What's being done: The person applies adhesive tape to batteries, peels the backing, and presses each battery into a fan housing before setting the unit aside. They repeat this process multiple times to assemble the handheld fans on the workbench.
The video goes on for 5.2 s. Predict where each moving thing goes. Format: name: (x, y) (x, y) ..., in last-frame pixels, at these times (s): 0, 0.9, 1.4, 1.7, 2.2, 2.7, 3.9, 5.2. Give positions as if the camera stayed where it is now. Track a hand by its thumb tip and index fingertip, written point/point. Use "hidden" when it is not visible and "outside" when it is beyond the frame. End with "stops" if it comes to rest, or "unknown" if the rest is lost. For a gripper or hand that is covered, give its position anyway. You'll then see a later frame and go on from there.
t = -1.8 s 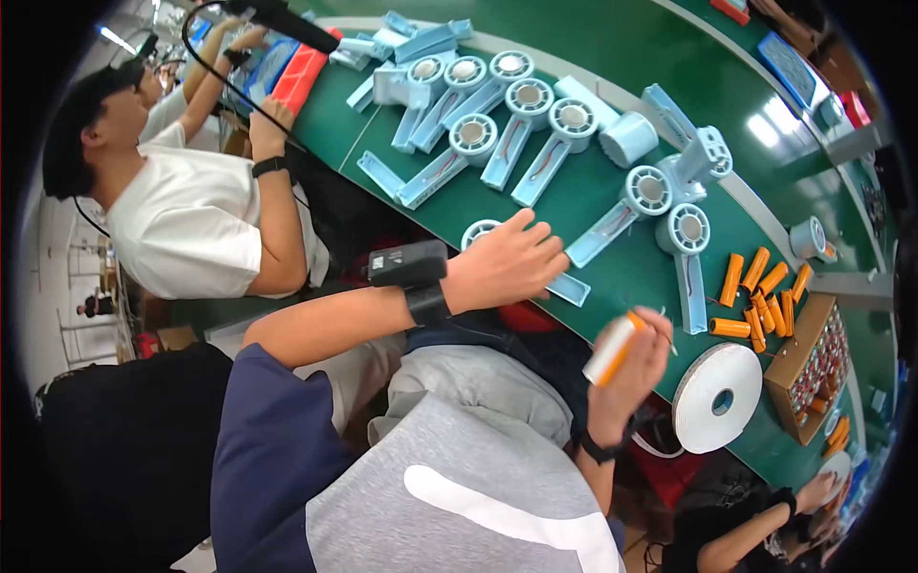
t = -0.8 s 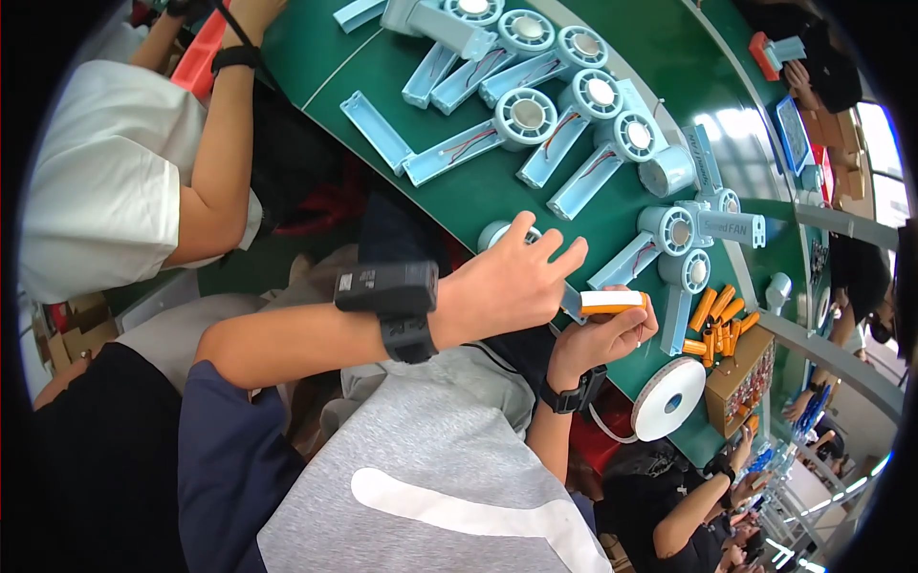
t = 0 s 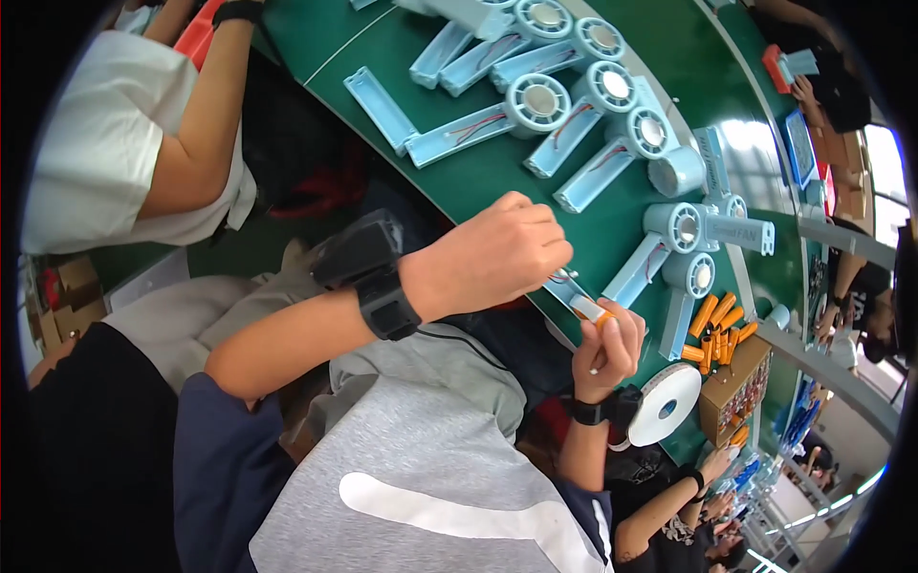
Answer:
white adhesive tape roll: (664, 405) (664, 405) (664, 405) (664, 405) (654, 423) (651, 381) (694, 397) (694, 397)
orange battery: (592, 312) (575, 314) (757, 108) (792, 212) (792, 212) (792, 212) (792, 212) hidden
orange battery: hidden (750, 327) (735, 405) (722, 445) (635, 484) (702, 449) (639, 394) hidden
light blue fan housing: (559, 286) (539, 299) (745, 101) (781, 208) stops
left hand: (543, 267)/(544, 267) (510, 317)/(558, 275) (679, 69)/(663, 15) (703, 79)/(705, 35) (610, 409)/(643, 419) (589, 390)/(628, 387) (577, 249)/(590, 256) (616, 294)/(600, 280)
right hand: (583, 319)/(611, 315) (574, 343)/(580, 317) (725, 289)/(727, 289) (717, 434)/(732, 416) (635, 476)/(646, 466) (696, 431)/(710, 419) (644, 388)/(652, 378) (659, 285)/(657, 267)

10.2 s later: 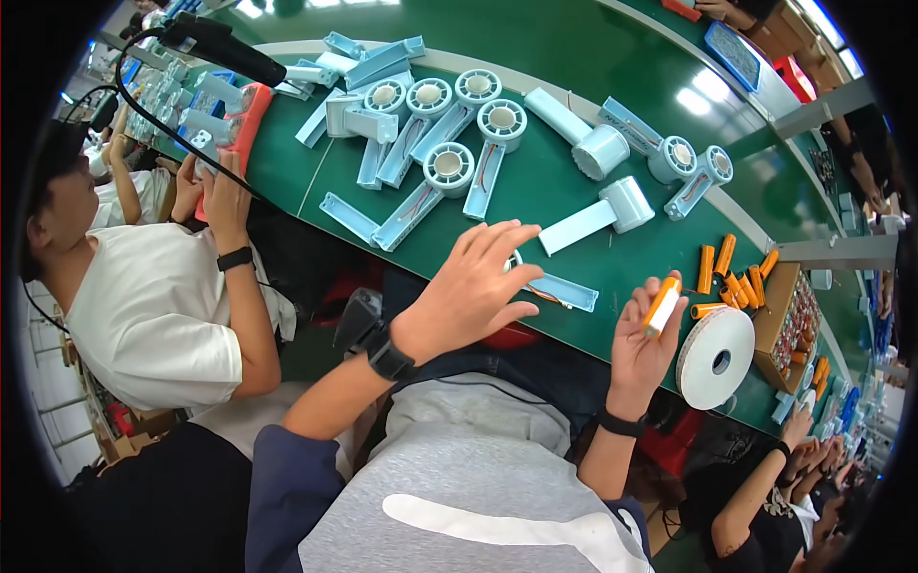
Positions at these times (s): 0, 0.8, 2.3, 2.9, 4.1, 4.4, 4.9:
white adhesive tape roll: (716, 358) (716, 358) (711, 378) (610, 242) (569, 271) (557, 260) (605, 372)
orange battery: (661, 307) hidden hidden (762, 131) stops
orange battery: (707, 309) (707, 309) (707, 309) (707, 309) (676, 311) (631, 320) (795, 310)
left hand: (531, 305)/(546, 262) (553, 282)/(546, 274) (633, 424)/(684, 386) (617, 321)/(606, 261) (545, 326)/(559, 279) (545, 318)/(555, 275) (586, 387)/(604, 364)
right hand: (661, 301)/(659, 275) (580, 306)/(571, 287) (715, 386)/(726, 388) (639, 428)/(627, 436) (683, 303)/(679, 292) (643, 295)/(644, 291) (810, 304)/(782, 300)

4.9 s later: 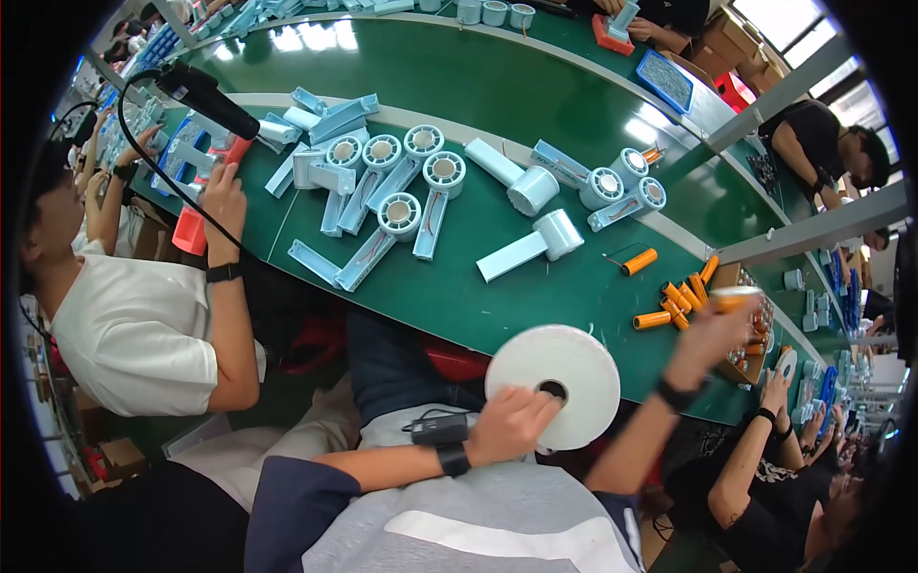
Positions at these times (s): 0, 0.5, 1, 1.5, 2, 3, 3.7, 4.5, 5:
white adhesive tape roll: (552, 387) (620, 338) (620, 338) (620, 338) (620, 338) (620, 338) (620, 338) (620, 338) (611, 340)
orange battery: (734, 301) (664, 387) (552, 300) (588, 336) (592, 359) hidden hidden (547, 108) (609, 146)
orange battery: (640, 261) (640, 261) (640, 261) (640, 261) (640, 261) (640, 261) (640, 261) (632, 257) (693, 353)
light blue fan housing: (542, 242) (544, 239) (495, 275) (553, 287) (542, 306) hidden (483, 305) (536, 113) (584, 159)
left hand: (538, 404)/(551, 380) (514, 278)/(517, 233) (495, 314)/(478, 304) (512, 295)/(522, 285) (521, 291)/(523, 284) (494, 316)/(484, 312) (497, 292)/(490, 292) (513, 138)/(504, 118) (572, 382)/(614, 351)
right hand: (748, 291)/(719, 294) (688, 380)/(664, 370) (570, 305)/(544, 293) (607, 328)/(604, 313) (609, 346)/(606, 331) (626, 272)/(615, 270) (526, 323)/(515, 304) (647, 266)/(643, 251) (682, 344)/(695, 322)

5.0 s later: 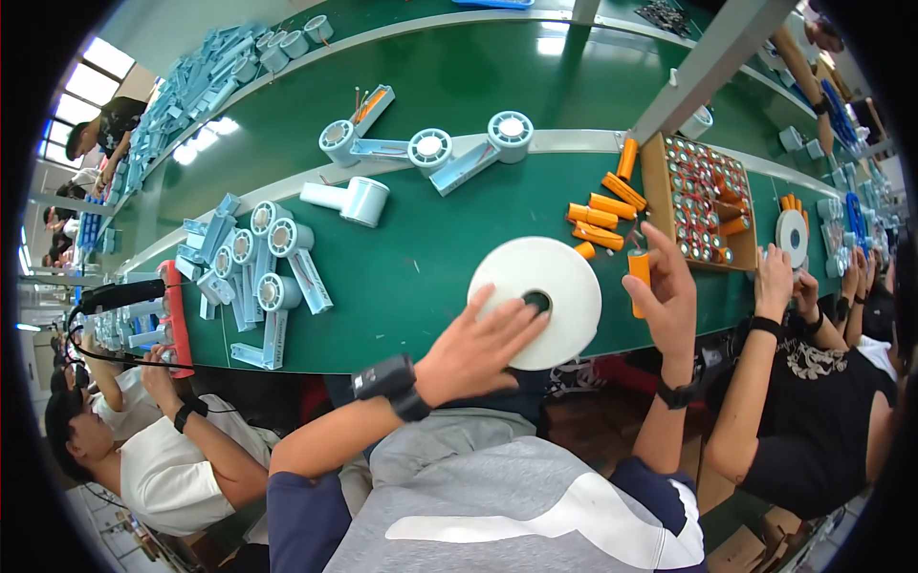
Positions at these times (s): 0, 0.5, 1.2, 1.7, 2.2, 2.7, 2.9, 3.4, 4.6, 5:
white adhesive tape roll: (535, 302) (403, 328) (495, 293) (495, 310) (495, 310) (495, 310) (495, 310) (495, 310) (513, 297) (430, 312)
orange battery: (640, 284) (592, 347) (799, 170) (502, 356) (446, 313) (396, 273) (392, 275) hidden (343, 129) (343, 129)
orange battery: (598, 236) (598, 236) (598, 236) (598, 236) (598, 236) (598, 236) (598, 236) hidden (600, 237) (648, 281)
light blue fan housing: (297, 255) (297, 255) (297, 255) (296, 248) (323, 271) (356, 298) (377, 294) hidden (326, 160) (326, 160)
left hand: (512, 362)/(539, 317) (428, 371)/(404, 336) (510, 352)/(495, 317) (310, 270)/(309, 261) (435, 256)/(420, 252) (372, 283)/(367, 281) (389, 276)/(383, 275) (394, 279)/(385, 277) (506, 366)/(523, 304) (460, 372)/(433, 311)
right hand: (626, 275)/(634, 241) (584, 320)/(590, 303) (792, 172)/(806, 153) (553, 334)/(553, 311) (431, 238)/(435, 231) (444, 256)/(448, 227) (445, 265)/(437, 240) (427, 295)/(406, 278) (604, 253)/(611, 243) (646, 280)/(652, 270)

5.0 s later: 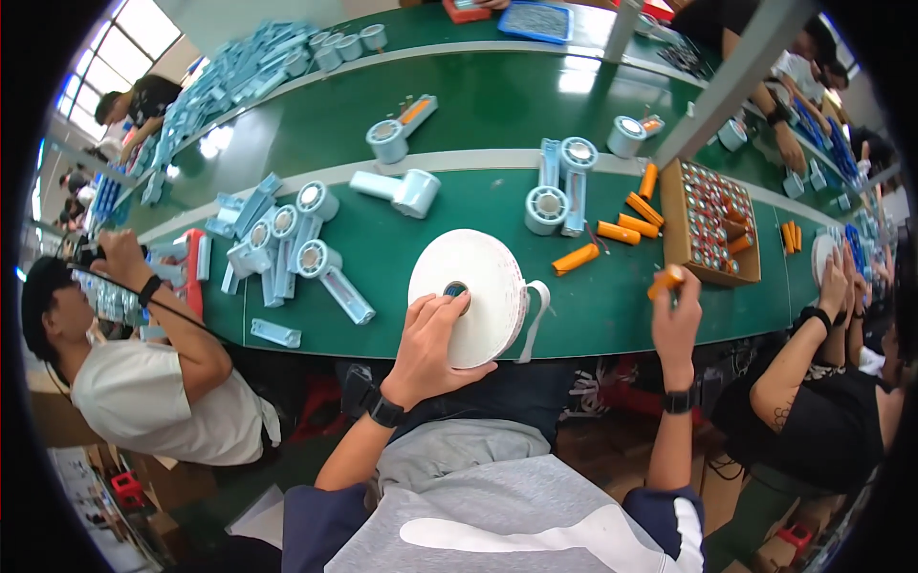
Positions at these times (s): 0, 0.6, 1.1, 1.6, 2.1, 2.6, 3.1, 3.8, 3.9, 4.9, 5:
white adhesive tape roll: (468, 298) (353, 260) (387, 288) (405, 297) (402, 312) (428, 314) (453, 310) (468, 325) (463, 324) (463, 362) (463, 365)
orange battery: (664, 282) (550, 337) (586, 307) (546, 338) (454, 298) (493, 322) (505, 303) (503, 308) (496, 310) (471, 394) (473, 399)
left hand: (489, 362)/(473, 296) (415, 315)/(343, 260) (431, 349)/(370, 285) (452, 358)/(394, 296) (445, 370)/(411, 314) (441, 384)/(431, 322) (456, 382)/(455, 312) (466, 345)/(462, 299) (461, 345)/(458, 301) (446, 407)/(446, 393) (446, 410)/(444, 397)
right hand: (662, 284)/(666, 276) (532, 343)/(532, 318) (606, 293)/(619, 286) (552, 339)/(548, 311) (464, 289)/(460, 256) (495, 313)/(477, 285) (498, 290)/(488, 271) (508, 283)/(512, 274) (503, 289)/(509, 278) (478, 396)/(503, 361) (476, 402)/(501, 367)

